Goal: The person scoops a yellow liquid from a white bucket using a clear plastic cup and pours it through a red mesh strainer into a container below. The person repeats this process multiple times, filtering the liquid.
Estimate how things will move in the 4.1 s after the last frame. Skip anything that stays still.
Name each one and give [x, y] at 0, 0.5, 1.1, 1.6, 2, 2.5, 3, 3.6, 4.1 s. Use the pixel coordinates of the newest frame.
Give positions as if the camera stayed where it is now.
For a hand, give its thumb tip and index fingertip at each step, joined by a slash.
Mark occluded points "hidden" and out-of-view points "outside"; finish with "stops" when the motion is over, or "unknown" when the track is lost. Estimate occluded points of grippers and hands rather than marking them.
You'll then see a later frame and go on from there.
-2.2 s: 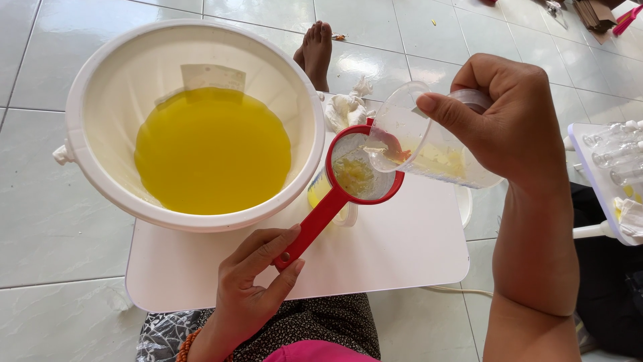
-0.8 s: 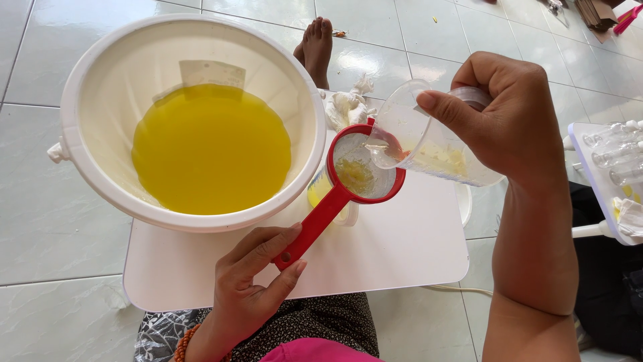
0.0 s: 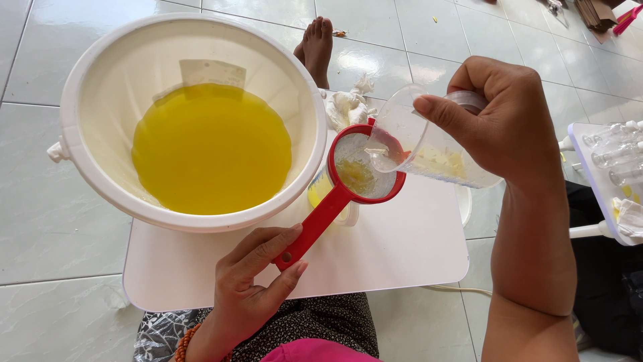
clear plastic measuring cup: [431, 143] [428, 144] [428, 144] [429, 144] [427, 142] [424, 143] [414, 145] [406, 149] [448, 155]
left hand: [305, 269]/[301, 231] [304, 269]/[300, 231] [305, 270]/[301, 230] [304, 270]/[300, 232] [305, 271]/[301, 231] [303, 273]/[299, 233] [300, 277]/[295, 236] [298, 279]/[293, 240] [297, 278]/[290, 242]
right hand: [415, 107]/[453, 110] [412, 109]/[450, 111] [411, 112]/[449, 116] [410, 111]/[449, 113] [408, 110]/[450, 113] [403, 110]/[445, 111] [388, 112]/[428, 112] [377, 120]/[414, 112] [470, 121]/[501, 140]

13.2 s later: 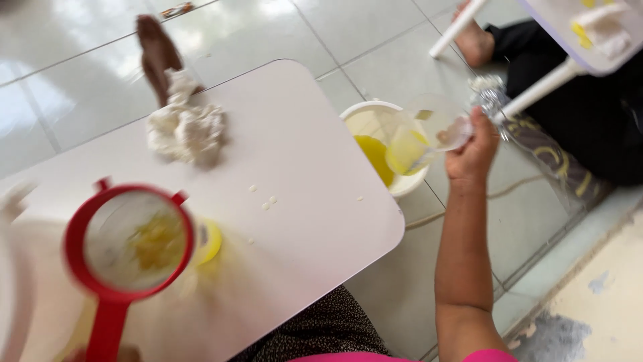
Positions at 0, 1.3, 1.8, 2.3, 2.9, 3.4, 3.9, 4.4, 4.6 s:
clear plastic measuring cup: [424, 135] [158, 184] [169, 199] [185, 194] [180, 190] [174, 189] [170, 191] [164, 194] [162, 196]
right hand: [479, 111]/[475, 124] [138, 109]/[186, 118] [161, 136]/[190, 145] [169, 132]/[201, 140] [145, 125]/[195, 139] [142, 125]/[185, 139] [131, 123]/[180, 136] [117, 118]/[168, 139] [115, 123]/[166, 140]

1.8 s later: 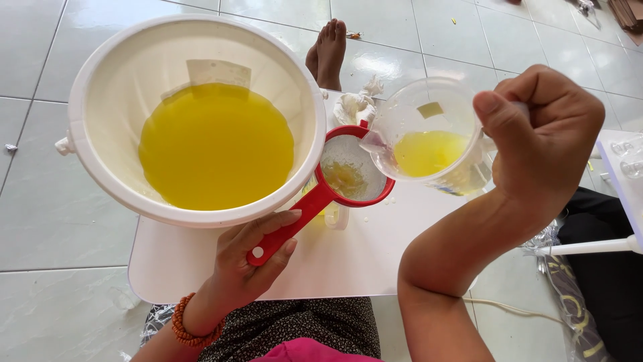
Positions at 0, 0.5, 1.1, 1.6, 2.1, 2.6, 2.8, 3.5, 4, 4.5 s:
clear plastic measuring cup: [432, 139] [441, 141] [443, 137] [441, 135] [445, 133] [449, 133] [446, 133] [421, 147] stops
left hand: [291, 247]/[293, 216] [289, 247]/[293, 217] [289, 247]/[292, 217] [288, 246]/[291, 217] [287, 248]/[280, 213] [267, 260]/[252, 224] [265, 260]/[251, 228] [274, 258]/[263, 221] [278, 258]/[268, 226] [278, 258]/[268, 227]
right hand: [485, 99]/[499, 113] [484, 100]/[504, 114] [476, 88]/[502, 111] [473, 87]/[498, 108] [479, 84]/[505, 105] [485, 77]/[511, 102] [480, 79]/[506, 102] [440, 103]/[465, 118] [437, 103]/[462, 117] [434, 102]/[460, 115]

